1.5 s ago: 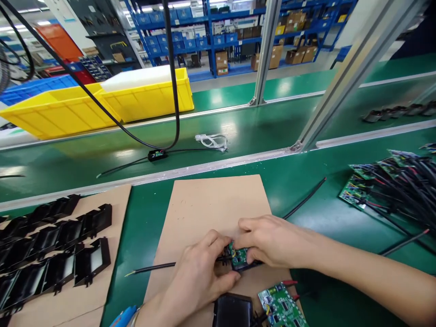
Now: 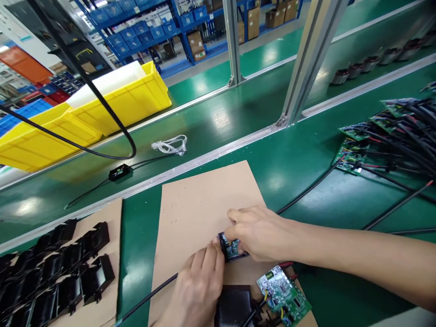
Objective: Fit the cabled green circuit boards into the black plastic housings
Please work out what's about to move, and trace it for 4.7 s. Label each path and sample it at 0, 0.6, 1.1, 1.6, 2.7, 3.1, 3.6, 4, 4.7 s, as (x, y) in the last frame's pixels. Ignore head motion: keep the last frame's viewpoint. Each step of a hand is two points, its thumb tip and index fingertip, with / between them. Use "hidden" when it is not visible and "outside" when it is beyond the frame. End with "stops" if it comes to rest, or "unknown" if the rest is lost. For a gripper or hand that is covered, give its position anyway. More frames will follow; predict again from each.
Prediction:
green circuit board with black cables: (231, 246) (228, 253) (228, 239) (226, 238) (234, 235) (230, 232) (219, 248) (67, 194) (67, 194)
black plastic housing: (233, 252) (231, 256) (229, 242) (226, 241) (234, 238) (231, 236) (220, 250) (70, 194) (70, 194)
green circuit board with black cables: (277, 288) (277, 288) (277, 288) (277, 288) (277, 288) (277, 288) (277, 288) (277, 288) (278, 273)
left hand: (207, 261)/(220, 245) (206, 257)/(220, 246) (231, 261)/(245, 247) (231, 257)/(243, 251) (223, 256)/(241, 249) (228, 254)/(244, 233) (216, 250)/(217, 217) (153, 168)/(150, 152) outside/(236, 278)
right hand: (242, 242)/(240, 244) (222, 248)/(219, 232) (249, 255)/(238, 232) (252, 253)/(238, 226) (253, 234)/(252, 233) (250, 240)/(252, 240) (243, 221)/(242, 219) (242, 114)/(236, 107) (278, 272)/(272, 269)

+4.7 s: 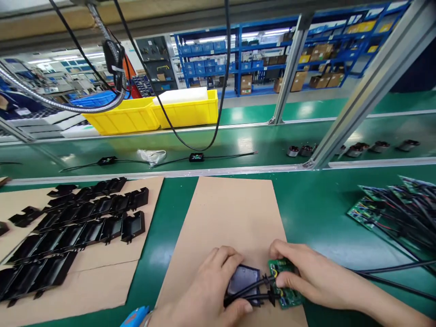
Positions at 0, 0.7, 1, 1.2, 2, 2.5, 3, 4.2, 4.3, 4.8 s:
green circuit board with black cables: (282, 274) (257, 259) (242, 248) (237, 250) (241, 257) (241, 256) (239, 258) (238, 261) (237, 258) (241, 261)
black plastic housing: (244, 283) (245, 265) (248, 259) (239, 259) (241, 260) (241, 260) (240, 262) (240, 265) (240, 262) (244, 263)
left hand: (242, 307)/(248, 262) (251, 275)/(253, 250) (236, 252)/(238, 245) (234, 254)/(238, 249) (230, 273)/(236, 248) (228, 272)/(236, 245) (229, 268)/(236, 244) (214, 262)/(224, 262) (212, 261)/(224, 261) (217, 255)/(230, 250)
right hand: (283, 271)/(279, 266) (270, 267)/(255, 253) (260, 245)/(250, 235) (250, 256)/(238, 247) (249, 250)/(247, 251) (245, 254)/(244, 254) (246, 255)/(247, 256) (247, 253)/(242, 253) (242, 253)/(239, 249) (243, 257)/(244, 255)

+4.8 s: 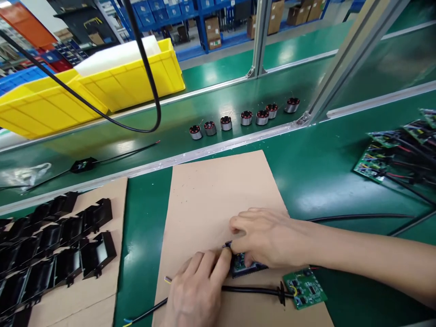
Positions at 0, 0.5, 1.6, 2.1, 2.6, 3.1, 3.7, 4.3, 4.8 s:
green circuit board with black cables: (242, 262) (237, 263) (246, 250) (245, 247) (247, 251) (251, 250) (255, 250) (251, 252) (254, 253)
black plastic housing: (245, 265) (239, 266) (247, 252) (246, 250) (247, 252) (251, 251) (255, 252) (251, 254) (255, 254)
left hand: (211, 265)/(226, 252) (217, 268)/(232, 252) (242, 270)/(249, 262) (238, 269)/(255, 252) (234, 268)/(257, 245) (240, 273)/(258, 247) (242, 274)/(253, 246) (241, 274)/(252, 243) (244, 272)/(256, 249)
right hand: (243, 259)/(244, 256) (237, 252)/(244, 253) (282, 254)/(273, 265) (283, 254)/(272, 261) (277, 249)/(272, 253) (276, 253)/(269, 258) (280, 251)/(265, 252) (273, 245)/(262, 248) (277, 247)/(263, 251)

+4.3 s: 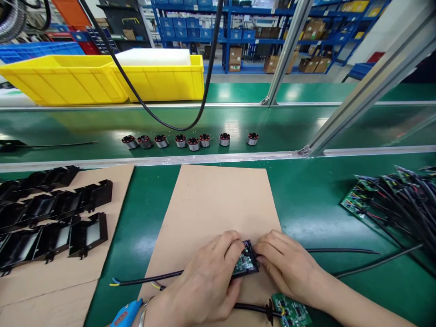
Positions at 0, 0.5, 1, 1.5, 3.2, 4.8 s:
green circuit board with black cables: (243, 260) (251, 256) (250, 254) (257, 257) (186, 120) (186, 120)
black plastic housing: (243, 262) (251, 257) (250, 256) (257, 259) (186, 121) (186, 121)
green circuit board with black cables: (291, 312) (291, 312) (291, 312) (291, 312) hidden (296, 303)
black plastic housing: (19, 249) (19, 249) (19, 249) (19, 249) outside (262, 276)
black plastic housing: (53, 241) (53, 241) (53, 241) (53, 241) (42, 251) (254, 238)
black plastic housing: (88, 234) (88, 234) (88, 234) (88, 234) (87, 237) (241, 212)
left hand: (232, 279)/(248, 250) (235, 278)/(250, 257) (235, 278)/(248, 261) (231, 284)/(254, 258) (73, 242)/(55, 237) (253, 258)/(244, 256)
right hand: (266, 256)/(255, 257) (269, 258)/(256, 260) (265, 263)/(263, 271) (268, 256)/(261, 263) unknown

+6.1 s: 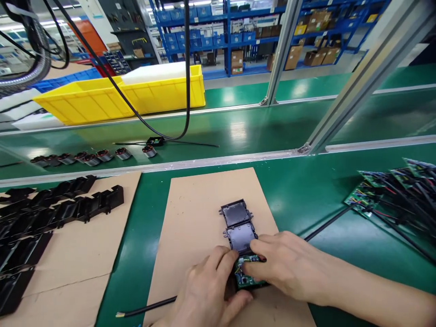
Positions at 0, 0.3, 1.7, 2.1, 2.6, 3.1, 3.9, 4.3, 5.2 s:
green circuit board with black cables: (250, 271) (245, 267) (256, 282) (255, 273) (254, 262) (251, 258) (252, 255) (252, 252) (259, 257)
black plastic housing: (250, 276) (246, 272) (255, 284) (257, 277) (255, 265) (251, 261) (253, 258) (252, 256) (259, 259)
left hand: (241, 291)/(239, 255) (241, 288)/(239, 253) (216, 269)/(231, 269) (250, 306)/(262, 286) (246, 289)/(255, 279) (247, 283)/(254, 280) (239, 275)/(257, 267) (242, 275)/(258, 267) (243, 277)/(259, 264)
right hand: (257, 269)/(253, 273) (252, 274)/(253, 274) (231, 267)/(235, 250) (264, 310)/(260, 265) (267, 298)/(254, 257) (277, 278)/(272, 285) (272, 265)/(276, 273) (272, 270)/(271, 276) (276, 270)/(265, 266)

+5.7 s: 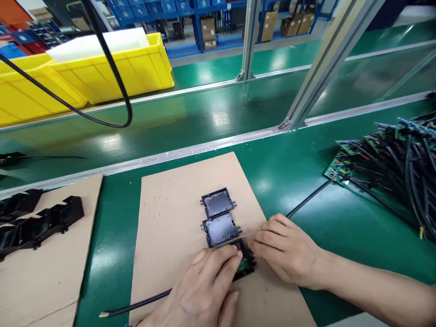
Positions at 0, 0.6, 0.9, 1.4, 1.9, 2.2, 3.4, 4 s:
green circuit board with black cables: (241, 262) (231, 259) (236, 268) (232, 285) hidden hidden hidden hidden
black plastic housing: (240, 263) (231, 261) (236, 269) (233, 287) hidden hidden hidden hidden
black plastic housing: (221, 229) (221, 229) (221, 229) (221, 229) (221, 229) (221, 229) (210, 230) (221, 250)
black plastic housing: (68, 212) (68, 212) (68, 212) (68, 212) (68, 212) (68, 212) hidden (185, 203)
left hand: (227, 282)/(242, 257) (238, 285)/(242, 258) (233, 280)/(239, 256) (224, 287)/(216, 252) (186, 287)/(185, 258) (125, 208)/(135, 206) unknown
right hand: (261, 248)/(251, 247) (262, 249)/(251, 248) (262, 250)/(252, 250) (262, 250)/(256, 255) (242, 225)/(231, 227) (213, 150)/(214, 150) (215, 239)/(206, 222) (215, 269)/(230, 273)

